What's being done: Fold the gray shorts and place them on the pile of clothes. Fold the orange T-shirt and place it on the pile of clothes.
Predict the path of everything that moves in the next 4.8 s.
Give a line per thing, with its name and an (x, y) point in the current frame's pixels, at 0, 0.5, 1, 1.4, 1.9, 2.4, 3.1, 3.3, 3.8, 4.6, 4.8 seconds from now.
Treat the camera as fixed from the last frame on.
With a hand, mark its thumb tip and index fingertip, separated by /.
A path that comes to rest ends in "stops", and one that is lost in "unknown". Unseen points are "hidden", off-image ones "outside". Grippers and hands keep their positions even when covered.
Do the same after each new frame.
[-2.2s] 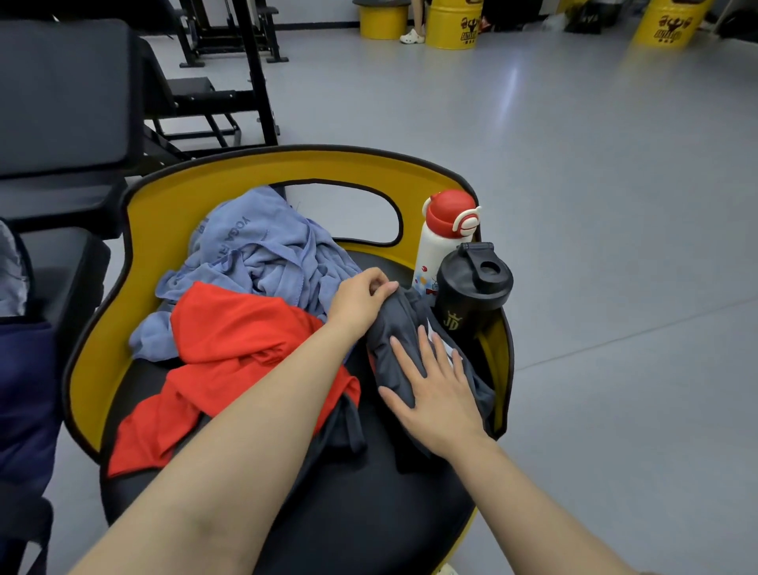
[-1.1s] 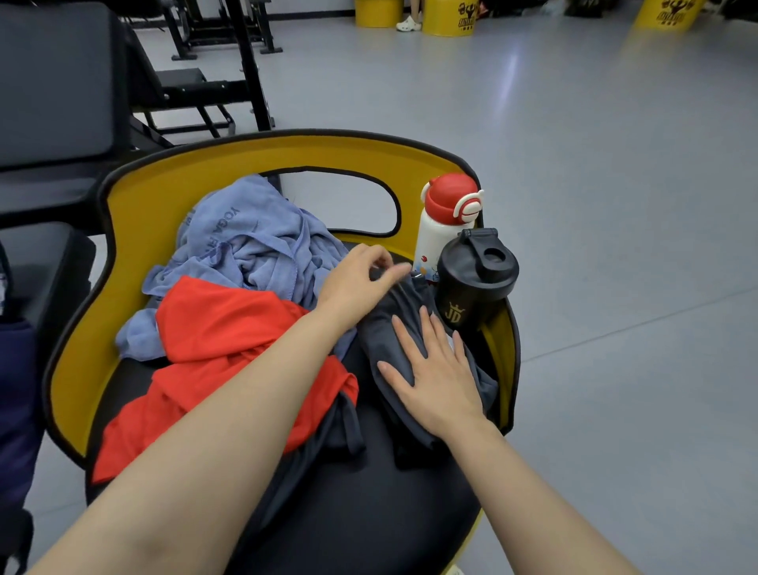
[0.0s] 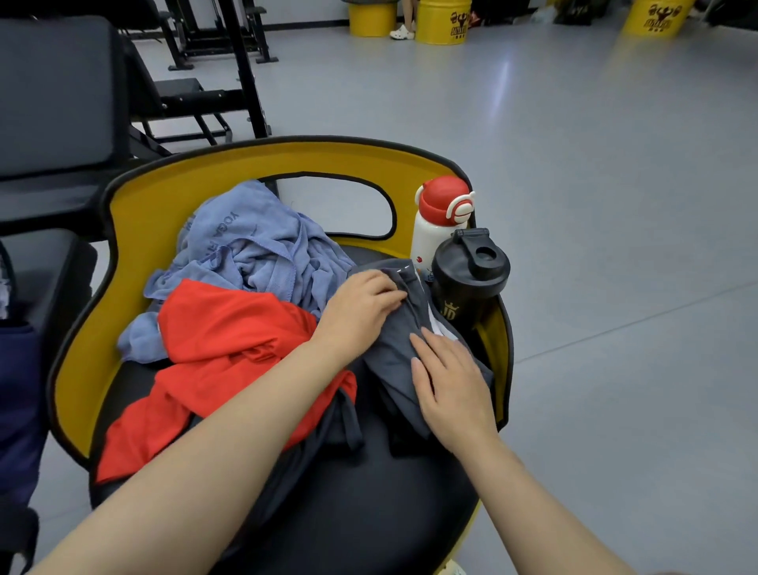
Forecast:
gray shorts: (417, 346) (419, 347) (417, 355) (403, 356) stops
orange T-shirt: (217, 362) (217, 362) (217, 362) (217, 362) (217, 362) (215, 373) (219, 375) (220, 378) (203, 384) outside hidden
left hand: (397, 297)/(401, 291) (412, 316)/(423, 285) (413, 318)/(424, 286) (410, 321)/(421, 289) (268, 352)/(278, 309) (211, 406)/(219, 362) (209, 409)/(197, 371) (221, 419)/(212, 371) (139, 358)/(141, 357) unknown
right hand: (415, 357)/(413, 329) (403, 377)/(414, 330) (408, 386)/(415, 340) (404, 388)/(415, 344) (338, 395)/(351, 335) (246, 437)/(257, 372) (266, 346)/(258, 332) (267, 357)/(258, 341) (250, 349)/(235, 361) unknown

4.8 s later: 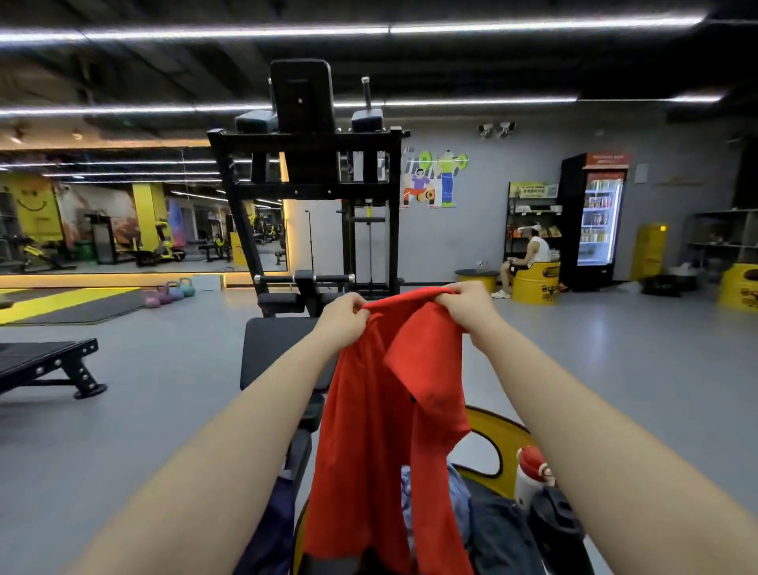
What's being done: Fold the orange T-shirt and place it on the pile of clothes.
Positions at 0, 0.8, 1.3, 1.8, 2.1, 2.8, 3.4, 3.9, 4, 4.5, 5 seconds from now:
orange T-shirt: (391, 427) (417, 375) (410, 379) (410, 383) (420, 382) (391, 388) (374, 388) (396, 389) (403, 387) (406, 401) (406, 416)
left hand: (367, 307)/(368, 307) (393, 224)/(421, 218) (386, 203)/(400, 206) (410, 245)/(404, 234) (384, 213)/(393, 218) (287, 210)/(295, 212) (266, 215)/(268, 220) (271, 215)/(280, 236) (280, 213)/(291, 232) (285, 222)/(284, 219) (279, 228)/(273, 230)
right hand: (435, 301)/(427, 301) (417, 216)/(416, 221) (408, 221)/(409, 230) (425, 225)/(415, 235) (421, 251)/(418, 263) (436, 272)/(433, 277) (454, 250)/(457, 255) (480, 220)/(490, 225) (488, 206)/(498, 219) (514, 215)/(513, 226) (553, 226)/(545, 224)

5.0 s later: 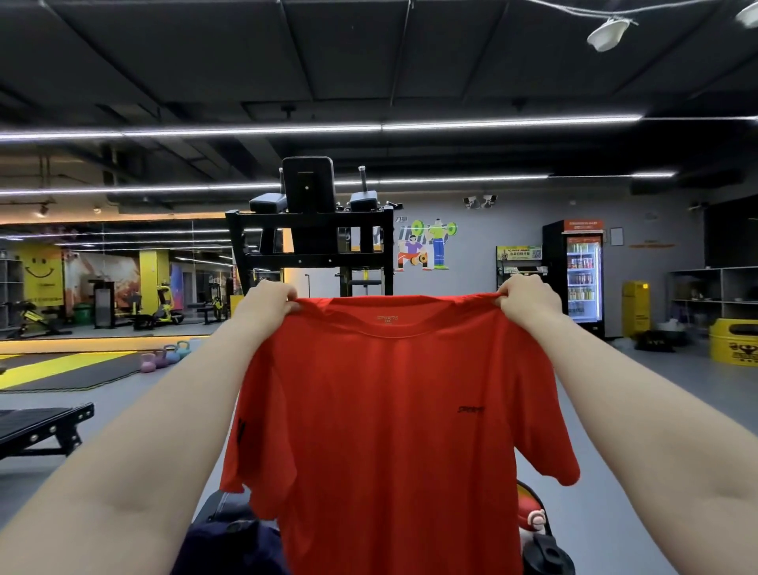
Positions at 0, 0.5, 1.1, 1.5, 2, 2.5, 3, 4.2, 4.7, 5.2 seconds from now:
orange T-shirt: (397, 451) (399, 457) (393, 456) (399, 468) (407, 491) (433, 540) outside outside outside outside
left hand: (299, 302)/(293, 303) (324, 300)/(337, 305) (333, 294)/(322, 308) (338, 319)/(320, 314) (338, 304)/(334, 303) (363, 277)/(353, 269) (374, 379)/(362, 369) (363, 471)/(363, 471) (361, 484)/(361, 484) (371, 535)/(348, 518)
right hand: (503, 298)/(498, 296) (482, 302)/(477, 299) (450, 300)/(464, 313) (451, 308)/(463, 311) (465, 300)/(471, 298) (497, 283)/(506, 273) (484, 394)/(495, 383) (427, 476)/(428, 471) (427, 483)/(427, 484) (423, 514)/(436, 498)

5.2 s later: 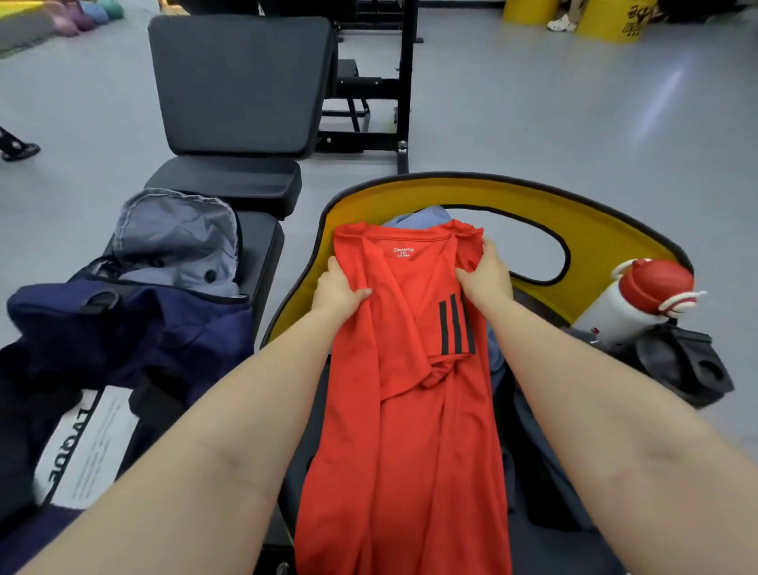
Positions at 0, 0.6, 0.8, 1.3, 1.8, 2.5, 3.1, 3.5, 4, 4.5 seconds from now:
orange T-shirt: (409, 401) (413, 453) (412, 467) (403, 486) (405, 477) (407, 492) (405, 511) (404, 516) (408, 493) (412, 501)
left hand: (371, 289)/(336, 262) (376, 476)/(359, 427) (357, 529)/(343, 480) outside/(326, 566) outside/(307, 560) outside outside outside outside outside
right hand: (457, 266)/(481, 242) (447, 451)/(461, 419) (444, 524)/(455, 482) outside/(378, 560) (346, 572)/(355, 559) outside outside outside outside outside

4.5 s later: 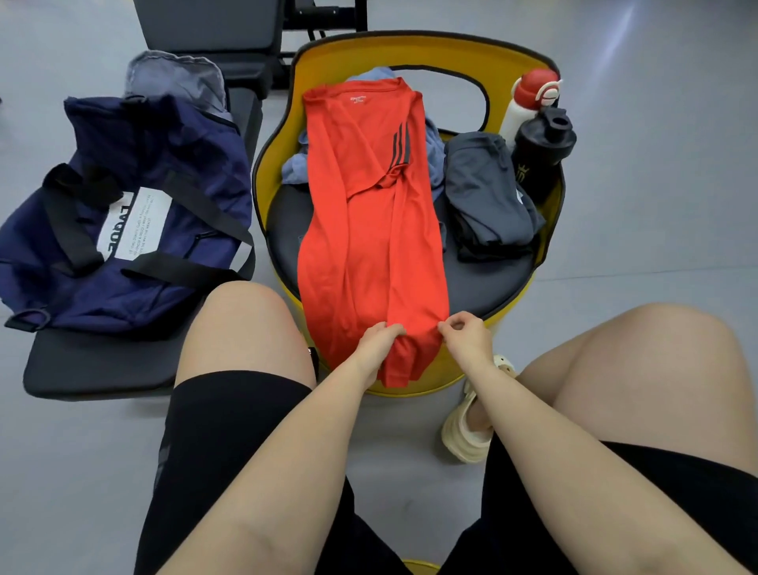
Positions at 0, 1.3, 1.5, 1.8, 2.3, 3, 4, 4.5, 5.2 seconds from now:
orange T-shirt: (372, 225) (379, 231) (376, 228) (376, 226) (376, 230) (377, 244) (373, 262) (376, 277) (388, 349)
right hand: (440, 324)/(441, 329) (457, 348)/(454, 365) (445, 329)/(446, 366) (433, 354)/(439, 356) (435, 364)/(441, 360) (448, 376)/(456, 371) (464, 387)/(448, 373) (467, 374)/(449, 358) (491, 444)/(480, 432)

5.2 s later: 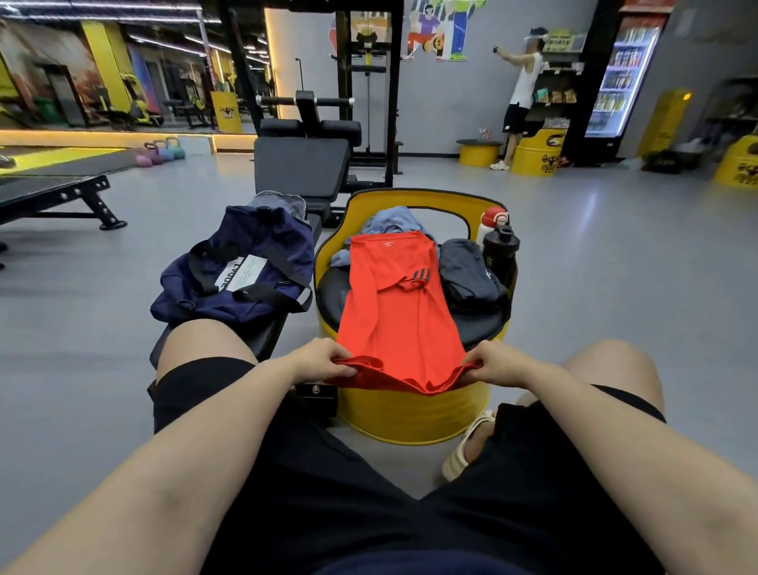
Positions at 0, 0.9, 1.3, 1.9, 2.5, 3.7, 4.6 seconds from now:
orange T-shirt: (398, 311) (399, 305) (400, 296) (400, 292) (400, 301) (398, 277) (401, 237)
left hand: (355, 370)/(350, 375) (353, 302)/(357, 299) (359, 274)/(364, 273) (364, 240)/(366, 238) (361, 247)/(365, 244) (364, 223)/(360, 220) (358, 178)/(356, 174)
right hand: (460, 381)/(454, 379) (453, 309)/(446, 306) (445, 285)/(438, 282) (435, 250)/(428, 247) (429, 249)/(428, 251) (432, 227)/(429, 224) (457, 191)/(454, 182)

